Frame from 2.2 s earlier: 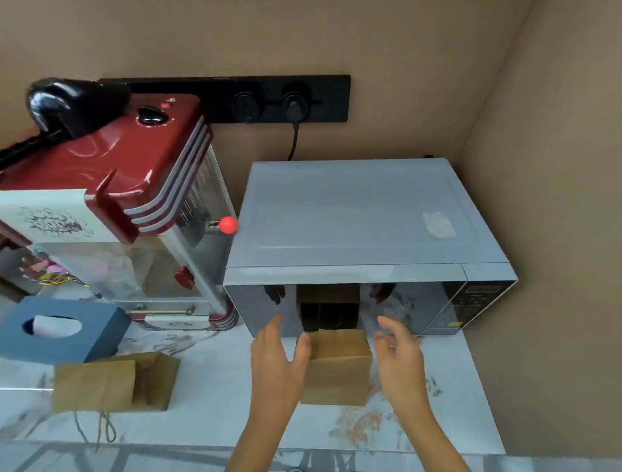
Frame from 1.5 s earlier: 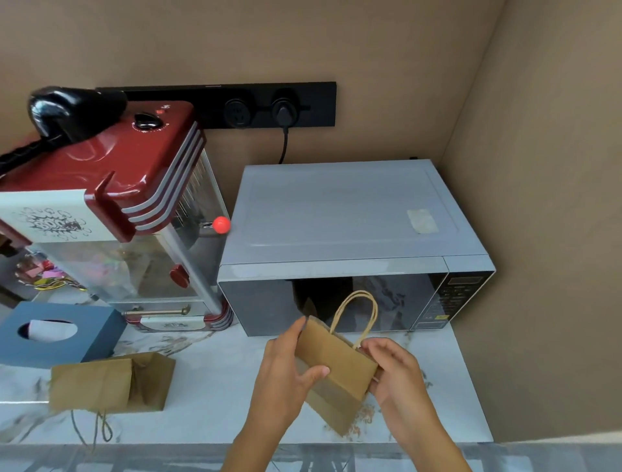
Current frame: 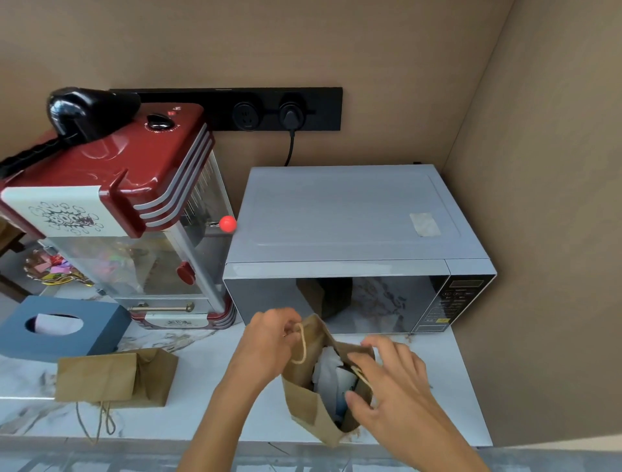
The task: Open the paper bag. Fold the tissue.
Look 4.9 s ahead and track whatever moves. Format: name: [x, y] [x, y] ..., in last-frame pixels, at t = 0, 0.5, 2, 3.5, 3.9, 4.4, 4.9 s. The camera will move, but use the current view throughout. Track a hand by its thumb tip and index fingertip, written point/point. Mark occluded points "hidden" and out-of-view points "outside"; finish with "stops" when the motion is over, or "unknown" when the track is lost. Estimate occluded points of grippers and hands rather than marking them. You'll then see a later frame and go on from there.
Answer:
brown paper bag with handles: [326, 386] [336, 376] [334, 366] [335, 386] stops
white tissue: [330, 378] [330, 378] [315, 361] [351, 355] [359, 363] [364, 324] [347, 336]
left hand: [290, 332]/[300, 331] [332, 372]/[321, 369] [298, 354]/[307, 318] [341, 335]/[331, 307] [348, 321]/[342, 323] [311, 309]/[333, 313] [343, 314]/[335, 288]
right hand: [346, 392]/[341, 357] [332, 424]/[358, 341] [346, 342]/[358, 359] [361, 331]/[395, 273] [372, 333]/[361, 336] [413, 314]/[397, 318] [364, 315]/[367, 294]

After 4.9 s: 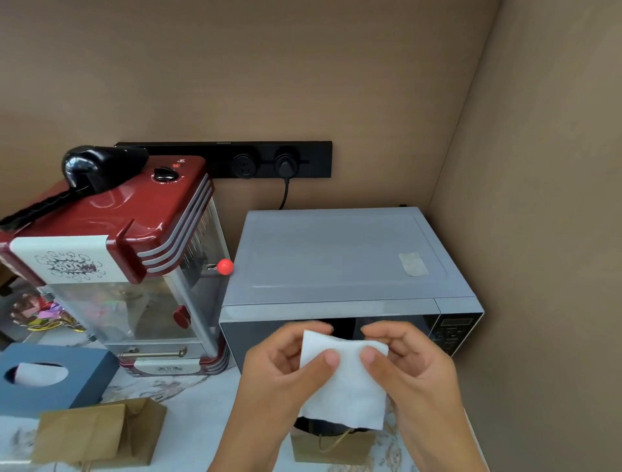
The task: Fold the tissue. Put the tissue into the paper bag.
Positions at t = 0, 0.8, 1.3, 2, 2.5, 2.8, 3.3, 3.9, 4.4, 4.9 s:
brown paper bag with handles: [333, 440] [333, 440] [333, 440] [333, 440] [333, 440] [333, 440] [331, 409] [309, 389] [305, 383] [312, 393]
white tissue: [344, 381] [346, 374] [348, 375] [348, 382] [341, 373] [334, 351] [339, 373] [301, 390] hidden hidden
left hand: [339, 358]/[331, 331] [310, 338]/[320, 327] [334, 341]/[349, 335] [349, 358]/[348, 345] [342, 357]/[343, 357] [332, 336]/[339, 338] [315, 381]/[312, 373] [285, 410]/[299, 356] [280, 411]/[286, 347] [290, 411]/[296, 348]
right hand: [360, 358]/[361, 337] [357, 341]/[353, 347] [355, 336]/[350, 346] [359, 327]/[356, 337] [353, 330]/[351, 334] [347, 336]/[326, 337] [353, 361]/[375, 370] [343, 393]/[328, 398] [306, 392]/[304, 389] [298, 410]/[300, 406]

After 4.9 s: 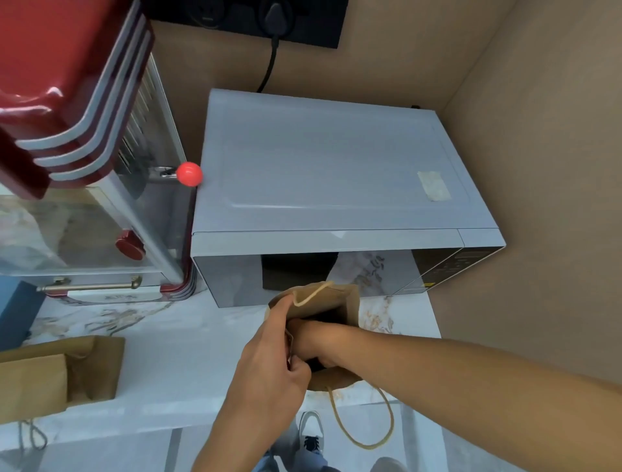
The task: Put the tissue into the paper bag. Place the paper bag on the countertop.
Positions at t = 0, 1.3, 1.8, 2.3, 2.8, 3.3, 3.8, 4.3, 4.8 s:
brown paper bag with handles: [319, 336] [327, 335] [330, 324] [335, 330] [346, 343] [339, 337] [339, 337] [340, 353] [336, 358]
left hand: [293, 356]/[298, 287] [296, 356]/[308, 290] [302, 353]/[305, 286] [307, 345]/[307, 287] [311, 334]/[319, 282] [313, 327]/[310, 285] [305, 381]/[307, 334] [289, 349]/[316, 350] [318, 355]/[321, 329]
right hand: [292, 344]/[291, 336] [292, 349]/[282, 343] [331, 336]/[319, 329] [343, 332]/[339, 323] [341, 330]/[345, 333] [332, 330]/[335, 337] [399, 372]/[399, 352] [382, 336]/[387, 344] [360, 352]/[366, 320]

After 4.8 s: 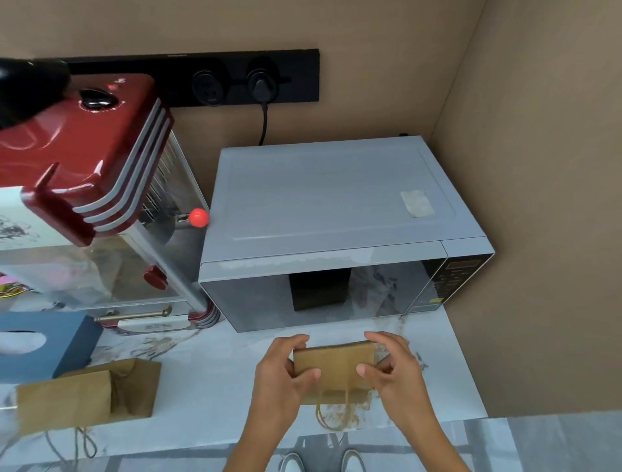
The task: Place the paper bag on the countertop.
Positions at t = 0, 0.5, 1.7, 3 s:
brown paper bag with handles: [334, 373] [358, 406] outside outside
left hand: [318, 371]/[314, 343] [333, 396]/[329, 403] outside outside
right hand: [360, 367]/[362, 335] [395, 386]/[392, 384] outside outside

